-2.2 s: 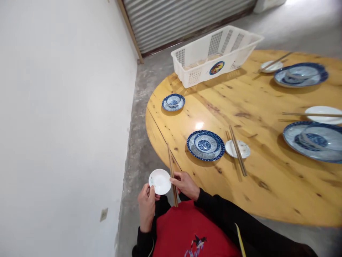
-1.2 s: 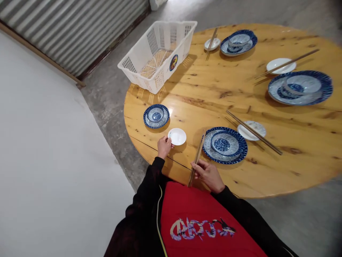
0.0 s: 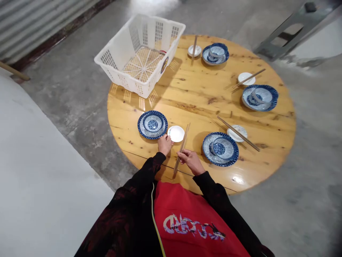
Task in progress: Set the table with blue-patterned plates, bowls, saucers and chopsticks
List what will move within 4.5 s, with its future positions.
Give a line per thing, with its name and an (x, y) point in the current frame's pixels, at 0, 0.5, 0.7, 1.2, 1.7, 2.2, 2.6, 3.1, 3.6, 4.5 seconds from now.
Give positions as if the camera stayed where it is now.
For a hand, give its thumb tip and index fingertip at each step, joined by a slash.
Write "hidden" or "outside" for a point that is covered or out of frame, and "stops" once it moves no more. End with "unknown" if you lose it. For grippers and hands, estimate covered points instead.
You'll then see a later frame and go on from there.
pair of wooden chopsticks: (181, 151) (177, 145) (175, 145) (175, 144) (174, 143) (174, 142) (175, 138) (175, 138) (176, 135) (176, 135)
left hand: (169, 136)/(172, 139) (171, 147)/(171, 153) (174, 154)/(174, 161) (175, 152)/(177, 158) (175, 151)/(177, 157) (176, 150)/(176, 155) (177, 146)/(176, 152) (176, 147)/(175, 152) (161, 153)/(161, 154) (161, 157)/(162, 160)
right hand: (176, 152)/(181, 158) (172, 147)/(175, 150) (171, 147)/(173, 149) (172, 143)/(173, 149) (172, 143)/(173, 149) (173, 143)/(175, 149) (175, 144)/(176, 150) (174, 143)/(175, 148) (182, 155)/(182, 160) (177, 169)/(173, 170)

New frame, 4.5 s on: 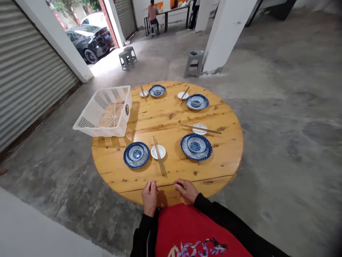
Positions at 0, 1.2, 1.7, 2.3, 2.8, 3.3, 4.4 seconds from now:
right hand: (175, 187)/(173, 190) (185, 184)/(183, 185) (185, 184)/(182, 186) (193, 179)/(192, 181) (208, 170)/(206, 170) (213, 138)/(211, 141) (221, 150)/(217, 150)

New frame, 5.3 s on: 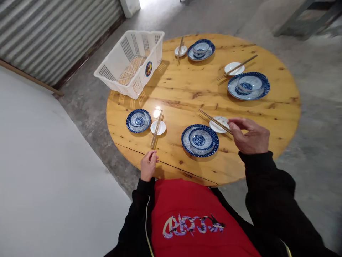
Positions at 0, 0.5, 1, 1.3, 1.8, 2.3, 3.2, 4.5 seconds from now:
left hand: (157, 153)/(158, 152) (155, 154)/(157, 154) (152, 156)/(153, 156) (151, 158)/(152, 157) (154, 157)/(155, 157) (148, 150)/(151, 149) (159, 137)/(156, 137) (136, 128)/(138, 131)
right hand: (232, 125)/(228, 124) (228, 132)/(227, 131) (223, 125)/(223, 125) (219, 124)/(219, 123) (219, 124)/(219, 123) (220, 126)/(223, 122) (218, 126)/(218, 126) (230, 138)/(232, 138)

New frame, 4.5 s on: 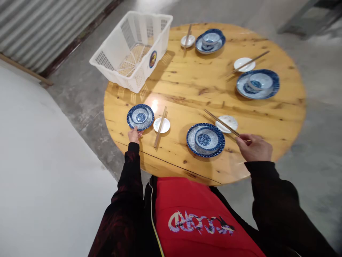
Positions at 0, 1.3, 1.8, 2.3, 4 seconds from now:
blue-patterned bowl: (140, 116) hidden (202, 134) (203, 134) (204, 140)
blue-patterned bowl: (206, 139) (213, 136) (248, 135) hidden (207, 137)
right hand: (236, 138)/(237, 138) (218, 140)/(218, 144) (251, 140)/(252, 146) unknown

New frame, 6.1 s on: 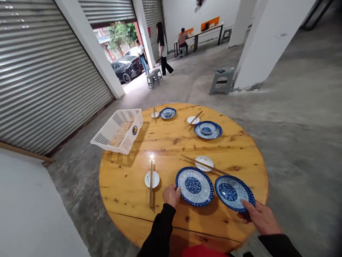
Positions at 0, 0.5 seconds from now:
left hand: (178, 188)/(179, 195) (188, 192)/(188, 197)

